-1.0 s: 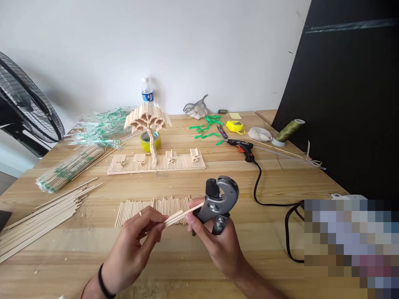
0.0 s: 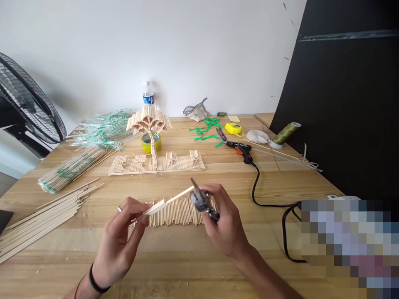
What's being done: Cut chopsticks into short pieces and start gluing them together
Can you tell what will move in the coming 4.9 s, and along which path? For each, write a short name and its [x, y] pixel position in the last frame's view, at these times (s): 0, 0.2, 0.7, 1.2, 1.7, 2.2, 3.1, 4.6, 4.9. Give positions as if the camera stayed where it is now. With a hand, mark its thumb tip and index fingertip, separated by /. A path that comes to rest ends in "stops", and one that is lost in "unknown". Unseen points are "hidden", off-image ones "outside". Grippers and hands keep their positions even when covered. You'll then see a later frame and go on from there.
grey metal pipe cutter: [204, 203] [190, 219] [182, 223] [181, 223] [182, 211] [180, 217] [166, 244] [169, 232] [176, 223]
chopstick measuring jig with thick ends: [137, 219] [141, 226] [146, 229] [146, 230] [143, 238] [109, 206] [101, 210] stops
wooden chopstick: [169, 201] [176, 214] [182, 219] [181, 218] [177, 207] [170, 214] [157, 227] [143, 205] [150, 207]
left hand: [145, 218]/[153, 212] [149, 224]/[160, 219] [150, 229]/[163, 226] [151, 229]/[164, 224] [158, 228]/[164, 226] [128, 191]/[129, 192] [163, 221]/[165, 235] [144, 198]/[149, 210] [154, 207]/[155, 214]
right hand: [206, 208]/[199, 194] [201, 217]/[189, 200] [198, 214]/[187, 201] [198, 213]/[186, 202] [198, 218]/[191, 215] [189, 225]/[189, 222] [181, 251]/[174, 237] [188, 237]/[182, 233] [187, 233]/[186, 230]

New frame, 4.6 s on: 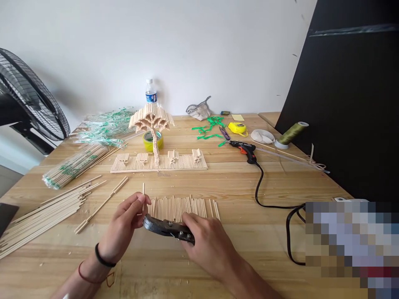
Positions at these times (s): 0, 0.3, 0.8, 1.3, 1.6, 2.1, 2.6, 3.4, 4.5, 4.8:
grey metal pipe cutter: [170, 230] [177, 221] [170, 234] [187, 207] [183, 208] [182, 211] [180, 214] [195, 213] [239, 183] [236, 186]
chopstick measuring jig with thick ends: [102, 205] [102, 205] [102, 205] [106, 203] [105, 199] [76, 197] [43, 216] [156, 240] [146, 233] [147, 232]
wooden chopstick: [144, 202] [151, 204] [171, 221] hidden hidden hidden hidden hidden hidden hidden
wooden chopstick: hidden hidden hidden hidden hidden hidden hidden [163, 230] [186, 211] [185, 212]
left hand: [146, 195]/[150, 207] [155, 205]/[157, 212] [176, 233]/[176, 225] [125, 185]/[123, 185] [120, 187]/[115, 187] [97, 186]/[92, 188] [64, 212]/[61, 221] [182, 236]/[168, 244] [164, 234]/[159, 244] [165, 230]/[158, 246]
right hand: [189, 235]/[183, 231] [188, 231]/[187, 228] [170, 246]/[167, 212] [193, 217]/[191, 191] [193, 220]/[189, 192] [192, 220]/[182, 198] [189, 222]/[181, 215] [177, 230]/[181, 239] [212, 187]/[214, 195] [209, 190]/[211, 196]

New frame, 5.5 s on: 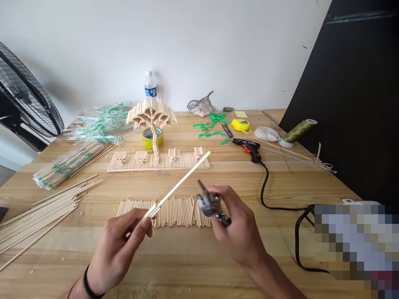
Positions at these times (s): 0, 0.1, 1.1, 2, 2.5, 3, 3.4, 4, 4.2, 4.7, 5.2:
grey metal pipe cutter: [212, 206] [201, 208] [179, 230] [183, 218] [171, 230] [168, 245] [166, 244] [185, 226] [209, 208] [213, 202] [211, 208]
chopstick measuring jig with thick ends: [136, 231] [138, 233] [147, 242] [112, 203] [97, 194] [97, 194] [97, 194] [97, 194] [97, 194] [97, 194] [97, 191]
wooden chopstick: [176, 187] [182, 188] [201, 211] [184, 201] [168, 206] [164, 215] [162, 211] [160, 197] [185, 224] [187, 223] [188, 230]
left hand: [148, 218]/[150, 235] [150, 223]/[153, 238] [158, 239]/[162, 243] [130, 193]/[130, 199] [150, 217]/[162, 200] [161, 224]/[167, 235] [158, 223]/[163, 237] [158, 211]/[155, 229] [176, 238]/[169, 256] [133, 199]/[144, 190] [117, 188]/[119, 182]
right hand: [214, 209]/[206, 193] [211, 213]/[199, 197] [200, 219]/[186, 210] [194, 225]/[194, 224] [192, 239]/[184, 229] [188, 241]/[176, 235] [187, 242]/[177, 241] [183, 233]/[184, 237] [187, 218]/[183, 224] [191, 210]/[190, 221] [190, 214]/[191, 227]

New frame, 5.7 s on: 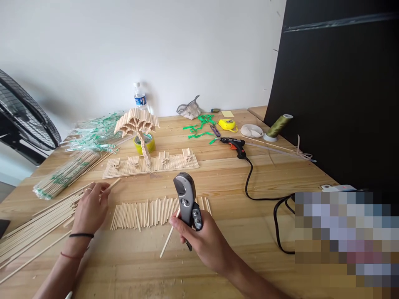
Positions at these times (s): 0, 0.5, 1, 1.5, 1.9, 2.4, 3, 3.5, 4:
grey metal pipe cutter: [188, 206] [210, 193] [212, 195] [208, 205] [205, 213] [202, 208] [189, 212] [184, 215] [170, 225]
chopstick measuring jig with thick ends: [94, 202] [137, 222] [147, 227] [146, 229] [142, 230] [144, 241] [145, 248] [136, 242] [131, 245]
wooden chopstick: [171, 233] [181, 209] [180, 208] [176, 215] [173, 219] [173, 222] [167, 228] [159, 215] [160, 218]
left hand: [109, 190]/[111, 189] [150, 222]/[155, 223] [152, 230]/[159, 234] [154, 229]/[159, 227] [157, 228]/[167, 220] [158, 236]/[158, 248] [163, 239]/[157, 256] [151, 228]/[151, 245] [149, 237]/[151, 255]
right hand: [170, 218]/[175, 230] [187, 201]/[186, 204] [185, 203]/[186, 205] [181, 209]/[181, 213] [179, 214]/[178, 218] [176, 218]/[176, 223] [170, 223]/[173, 231] [177, 219]/[177, 225] [188, 232]/[168, 213]

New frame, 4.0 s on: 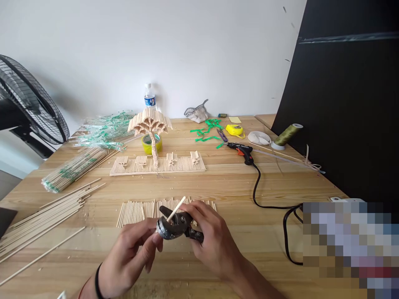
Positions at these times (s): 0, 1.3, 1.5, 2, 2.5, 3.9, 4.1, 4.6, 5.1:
grey metal pipe cutter: [178, 225] [177, 223] [175, 224] [167, 232] [170, 239] [167, 238] [167, 239] [166, 231] [176, 231]
chopstick measuring jig with thick ends: [143, 242] [136, 234] [110, 206] [99, 206] stops
wooden chopstick: [170, 218] [169, 215] [165, 221] [156, 231] [158, 223] [157, 219] [156, 219] [151, 207] [152, 217]
left hand: [160, 235]/[161, 253] [156, 224]/[156, 237] [127, 193]/[129, 190] [140, 208]/[150, 197] [164, 226]/[173, 221] [159, 219]/[167, 221] [157, 217]/[161, 232] [151, 204]/[150, 220] [167, 225]/[167, 242]
right hand: [196, 233]/[177, 213] [190, 232]/[186, 230] [185, 233]/[184, 230] [184, 244]/[181, 237] [187, 246]/[176, 236] [185, 244]/[174, 239] [184, 243]/[175, 238] [182, 239]/[177, 233] [171, 240]/[171, 210]

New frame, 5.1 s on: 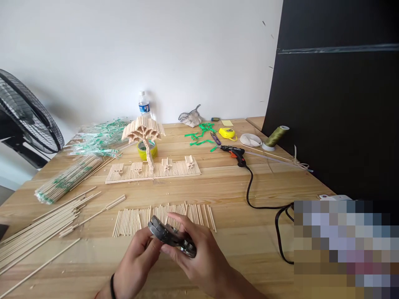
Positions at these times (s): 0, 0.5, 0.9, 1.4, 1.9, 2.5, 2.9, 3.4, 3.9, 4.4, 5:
grey metal pipe cutter: [172, 237] [155, 256] [142, 282] [154, 265] [165, 257] [162, 274] [167, 259] [172, 270] [175, 260] [176, 274] [172, 284]
wooden chopstick: [148, 224] [149, 236] [149, 246] [161, 238] [165, 234] [163, 247] [164, 232] [166, 237] [164, 236] [166, 239] [165, 243]
left hand: [163, 232]/[164, 249] [164, 226]/[161, 248] [145, 215]/[156, 221] [157, 230]/[166, 218] [165, 233]/[168, 217] [167, 239]/[166, 218] [166, 239]/[162, 219] [169, 244]/[166, 222] stops
right hand: [167, 246]/[167, 216] [161, 260]/[157, 226] [157, 279]/[151, 234] [169, 263]/[159, 225] [178, 263]/[161, 221] [169, 273]/[157, 232] [176, 253]/[162, 221] [178, 257]/[163, 229] [177, 258]/[162, 227] [176, 267]/[164, 233] [177, 264]/[161, 235]

